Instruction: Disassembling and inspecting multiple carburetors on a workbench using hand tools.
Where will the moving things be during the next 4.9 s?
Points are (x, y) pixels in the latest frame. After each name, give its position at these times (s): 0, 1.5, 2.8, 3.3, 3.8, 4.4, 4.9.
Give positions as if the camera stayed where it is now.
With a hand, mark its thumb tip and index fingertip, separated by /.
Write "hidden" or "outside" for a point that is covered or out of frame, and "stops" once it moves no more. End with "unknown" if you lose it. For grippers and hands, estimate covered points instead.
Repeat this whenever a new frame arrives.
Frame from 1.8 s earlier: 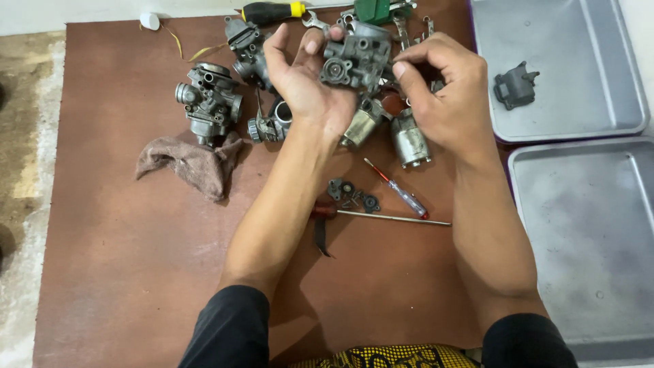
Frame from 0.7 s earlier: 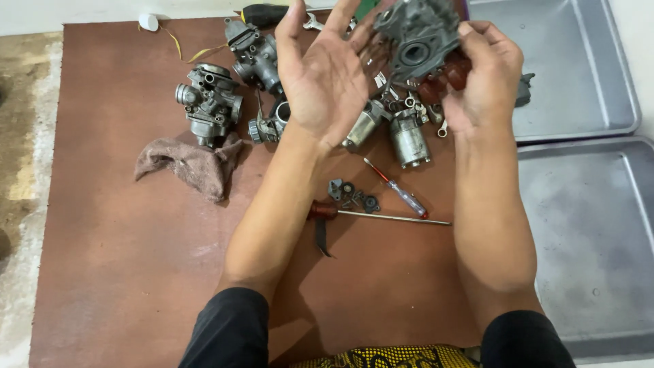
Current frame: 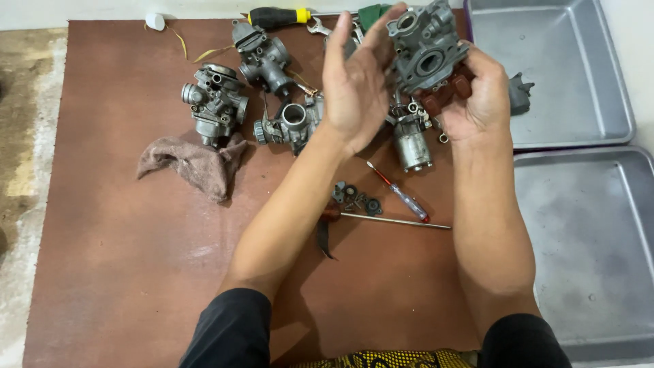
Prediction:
grey carburetor body with red-brown floats: (427, 53) (372, 54) (370, 44) (365, 44) (368, 42) (412, 76) (418, 88)
small red screwdriver with clear handle: (401, 193) (401, 193) (401, 193) (397, 190) (437, 162) (585, 91) (584, 58)
left hand: (340, 23)/outside (346, 28)/(384, 26) (339, 17)/(390, 16) (335, 17)/(381, 14) (365, 39)/(396, 22) (397, 76)/(408, 75) (403, 81)/(429, 74)
right hand: (459, 47)/(445, 43) (435, 78)/(428, 55) (424, 143)/(426, 110) (428, 207)/(430, 204) (455, 164)/(450, 148) outside/(630, 59) outside/(632, 21)

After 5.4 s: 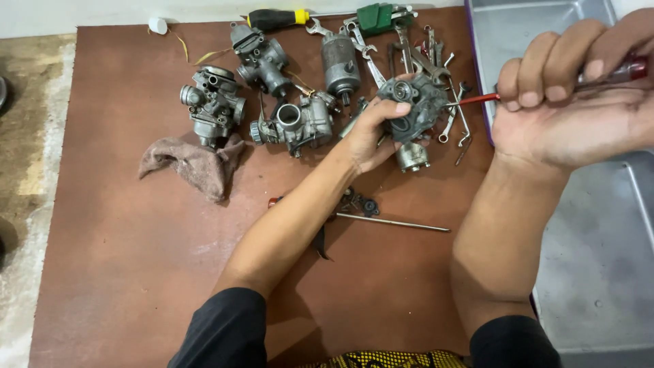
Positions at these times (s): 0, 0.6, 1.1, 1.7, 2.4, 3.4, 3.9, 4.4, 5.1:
grey carburetor body with red-brown floats: (415, 106) (418, 112) (417, 113) (415, 112) (406, 110) (395, 97) (394, 98) (396, 107) (398, 120)
small red screwdriver with clear handle: (557, 84) (540, 95) (533, 97) (526, 70) (523, 90) (504, 93) (506, 94) (507, 94) (516, 102)
left hand: (401, 109)/(419, 76) (402, 114)/(425, 83) (401, 115)/(427, 86) (399, 113)/(420, 81) (402, 125)/(409, 80) (400, 115)/(390, 66) (398, 118)/(391, 64) (398, 125)/(398, 75) (380, 119)/(416, 90)
right hand: outside/(603, 76) (638, 59)/(582, 90) (625, 56)/(574, 92) (644, 48)/(563, 22) (588, 27)/(549, 93) (592, 50)/(544, 96) (596, 58)/(544, 102) (570, 48)/(538, 102) (545, 90)/(540, 117)

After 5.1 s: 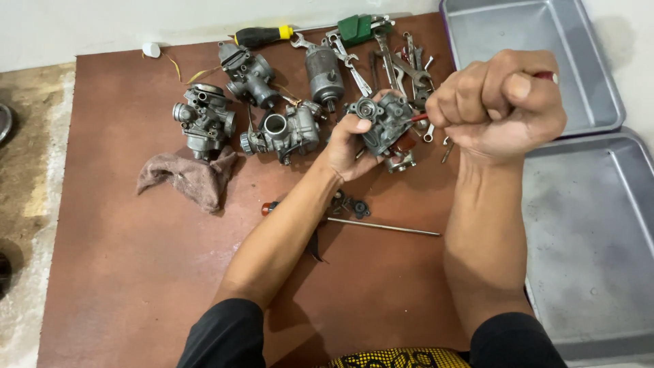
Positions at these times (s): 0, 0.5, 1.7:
right hand: (511, 85)/(511, 111) (539, 86)/(508, 98) (597, 64)/(507, 85)

